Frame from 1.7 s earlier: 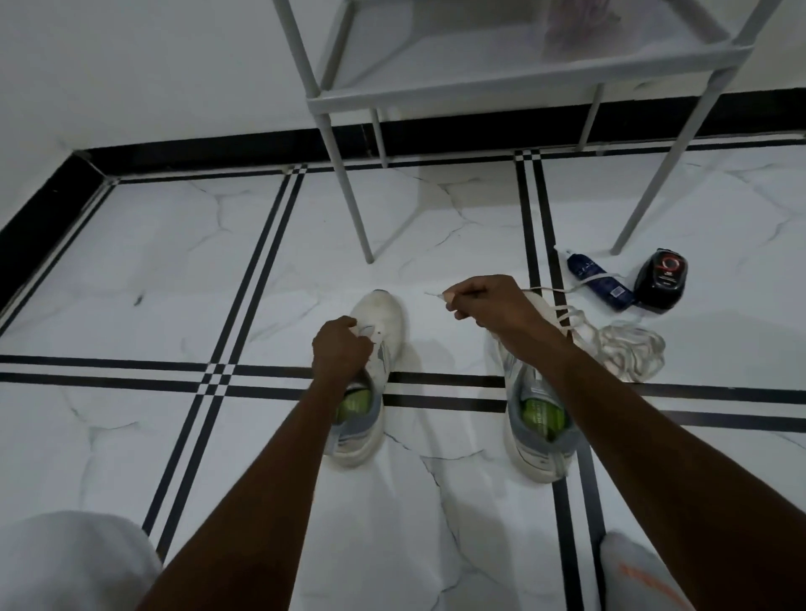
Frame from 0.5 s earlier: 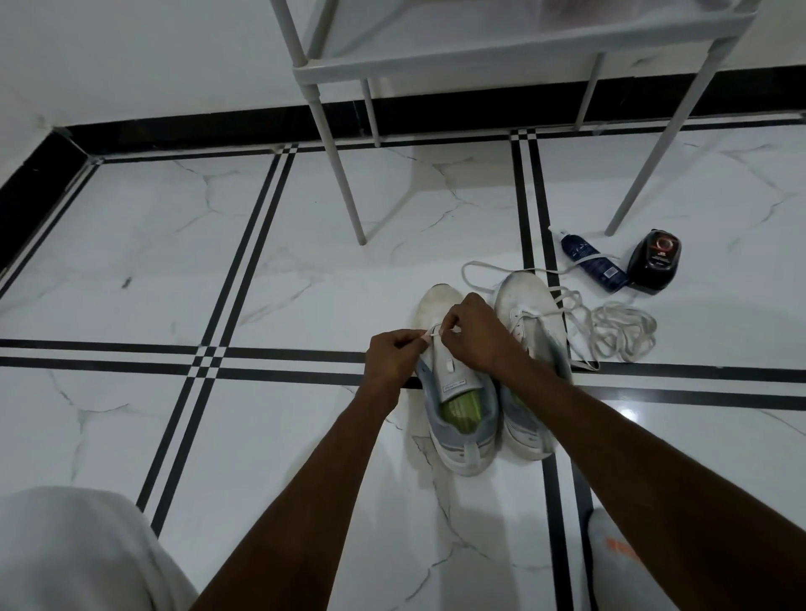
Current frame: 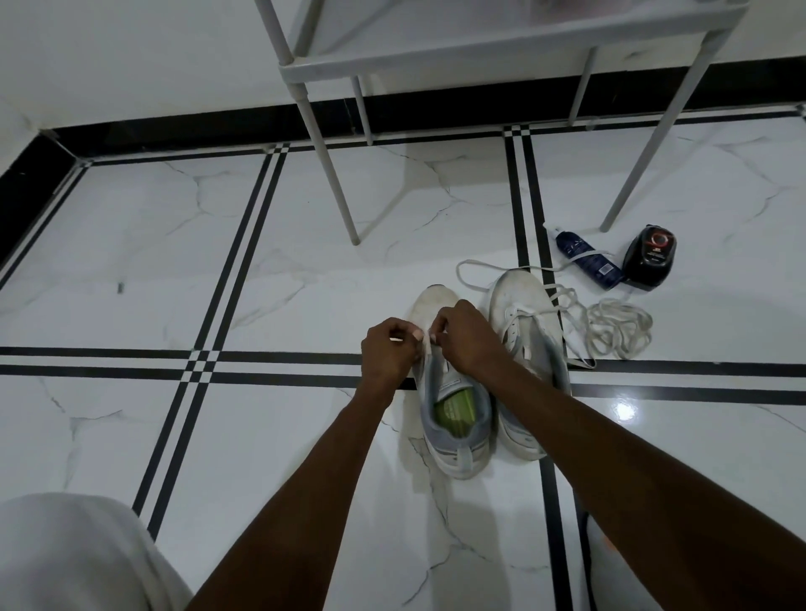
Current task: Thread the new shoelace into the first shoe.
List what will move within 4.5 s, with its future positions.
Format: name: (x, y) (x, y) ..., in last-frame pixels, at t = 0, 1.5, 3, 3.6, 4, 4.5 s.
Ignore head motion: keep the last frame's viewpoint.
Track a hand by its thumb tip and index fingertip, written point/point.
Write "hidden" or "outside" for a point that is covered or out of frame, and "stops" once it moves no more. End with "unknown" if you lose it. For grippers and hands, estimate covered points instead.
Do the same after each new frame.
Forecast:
white shoelace: (485, 265) (394, 319) (406, 272) (388, 278) (372, 288) (420, 298)
left hand: (413, 334)/(417, 335) (358, 308)/(357, 307) (381, 278)/(392, 283) (345, 280)/(346, 294) (303, 294)/(301, 306) (420, 306)/(423, 305)
right hand: (441, 339)/(436, 340) (429, 333)/(438, 343) (426, 272)/(438, 277) (436, 271)/(447, 277) (458, 281)/(451, 288) (419, 291)/(434, 290)

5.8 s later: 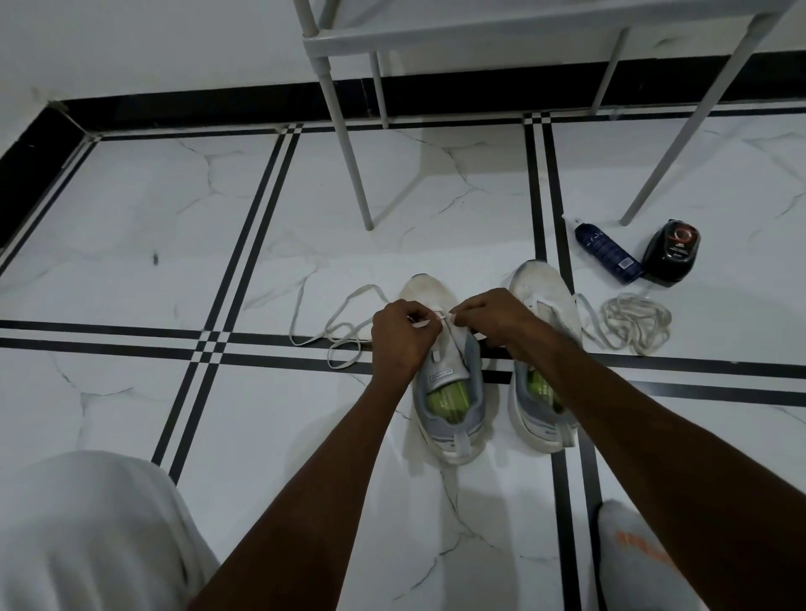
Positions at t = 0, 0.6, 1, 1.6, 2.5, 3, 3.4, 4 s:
white sneaker with green insole: (445, 369) (444, 370) (445, 369) (437, 368) (435, 368) (426, 368) stops
white shoelace: (371, 292) (371, 290) (368, 290) (450, 309) (438, 313) (417, 309) stops
left hand: (435, 318)/(434, 318) (438, 322)/(441, 319) (441, 317)/(432, 327) (438, 323)/(437, 324) (437, 318)/(434, 323) (388, 309)/(396, 334) (388, 310)/(386, 325) (397, 313)/(393, 333)
right hand: (456, 321)/(451, 318) (453, 318)/(452, 320) (464, 314)/(459, 319) (564, 204)/(571, 197) (444, 304)/(471, 336) (441, 313)/(451, 318) (468, 301)/(453, 320) (449, 316)/(456, 317)

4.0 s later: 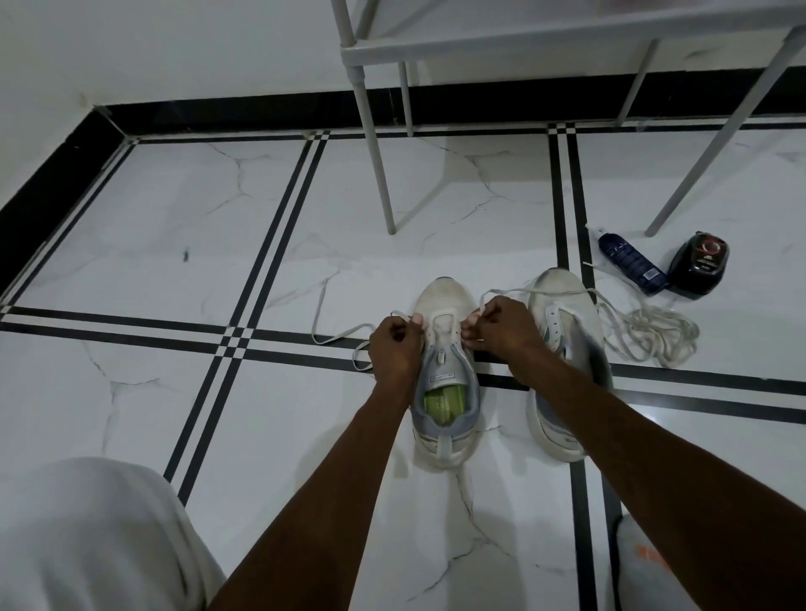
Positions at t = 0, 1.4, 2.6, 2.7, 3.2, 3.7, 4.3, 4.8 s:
white shoelace: (441, 315) (466, 295) outside outside outside outside (454, 34) (426, 254)
left hand: (419, 316)/(414, 335) (401, 276)/(426, 285) outside outside unknown
right hand: (470, 320)/(478, 322) (481, 251)/(465, 261) outside outside outside outside outside (455, 293)/(455, 295)

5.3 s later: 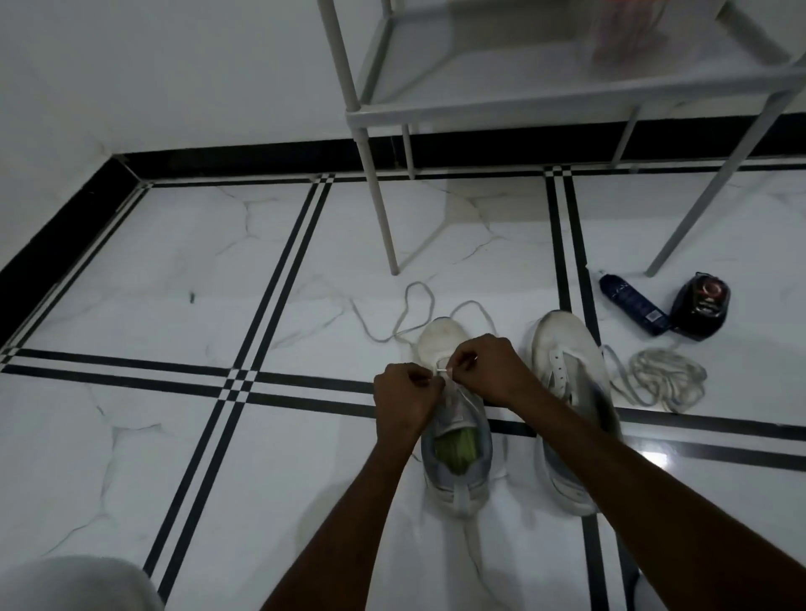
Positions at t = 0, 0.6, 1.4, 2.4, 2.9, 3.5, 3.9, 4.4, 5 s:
white shoelace: (418, 322) (419, 324) (420, 326) (410, 372) (400, 381) (421, 301) (406, 328) (403, 329) (442, 357)
left hand: (441, 377)/(435, 381) (433, 370)/(438, 371) (427, 368)/(430, 368) (401, 376)/(381, 361) (355, 381)/(342, 390) (414, 354)/(416, 357) (394, 340)/(392, 350) (377, 303)/(371, 306) (435, 359)/(440, 359)
right hand: (456, 372)/(453, 374) (456, 373)/(450, 374) (431, 364)/(452, 396) (446, 376)/(445, 383) (452, 377)/(452, 380) (444, 348)/(441, 322) (446, 325)/(431, 329) (426, 346)/(420, 339) (458, 382)/(481, 388)

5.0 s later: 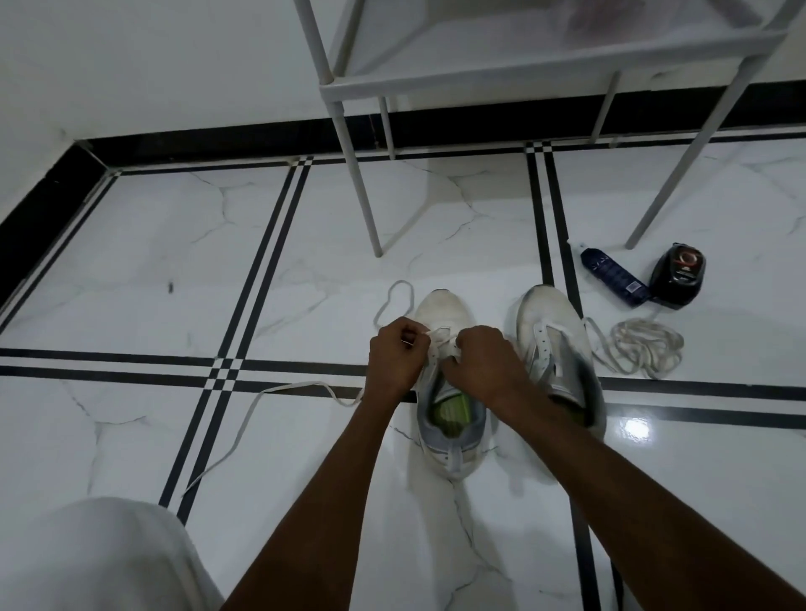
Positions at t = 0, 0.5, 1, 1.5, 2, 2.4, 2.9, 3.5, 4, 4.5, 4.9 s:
white sneaker with green insole: (447, 384) (445, 383) (444, 386) (444, 387) (444, 388) (441, 388) (434, 386) (430, 387) (424, 389) (427, 391) (419, 393)
white shoelace: (428, 335) (427, 346) (428, 349) (430, 349) (431, 349) (439, 341) (465, 320) (467, 323) (461, 350) (451, 335) (456, 325)
left hand: (422, 337)/(426, 337) (435, 345)/(440, 345) (434, 352)/(438, 351) (437, 353)/(439, 352) (438, 347)/(437, 352) (431, 333)/(418, 339) (429, 349)/(427, 364) (425, 354)/(425, 367) (421, 357)/(421, 376) (423, 360)/(424, 368) (467, 338)/(453, 314)
right hand: (445, 359)/(467, 363) (452, 361)/(464, 364) (461, 349)/(456, 350) (457, 348)/(452, 345) (447, 342)/(443, 342) (448, 341)/(447, 345) (534, 266)/(545, 249) (536, 264)/(548, 236) (499, 347)/(495, 344) (468, 362)/(463, 366) (454, 296)/(461, 311)

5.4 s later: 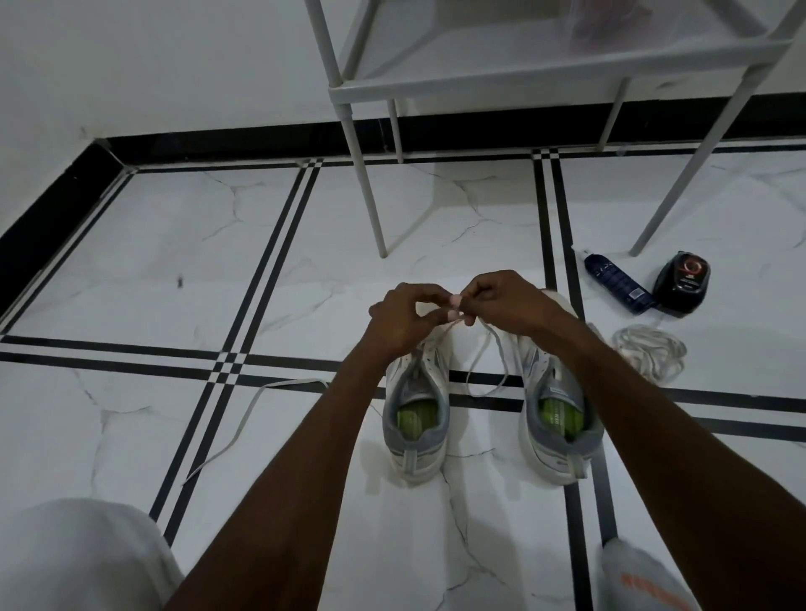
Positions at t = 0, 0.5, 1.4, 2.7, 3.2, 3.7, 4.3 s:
white sneaker with green insole: (418, 392) (418, 392) (418, 392) (425, 370) (428, 372) stops
white shoelace: (453, 321) (454, 314) (408, 319) (409, 330) (414, 331) (404, 331) (407, 334)
left hand: (461, 311)/(457, 305) (456, 319)/(449, 307) (407, 320)/(387, 302) (410, 336)/(414, 335) (402, 346)/(411, 342) (406, 348)/(411, 344) (412, 347)/(412, 347)
right hand: (451, 297)/(460, 311) (447, 294)/(457, 308) (425, 311)/(426, 315) (427, 337)/(428, 340) (425, 340)/(421, 348) (423, 348)/(422, 352) (429, 353)/(422, 356)

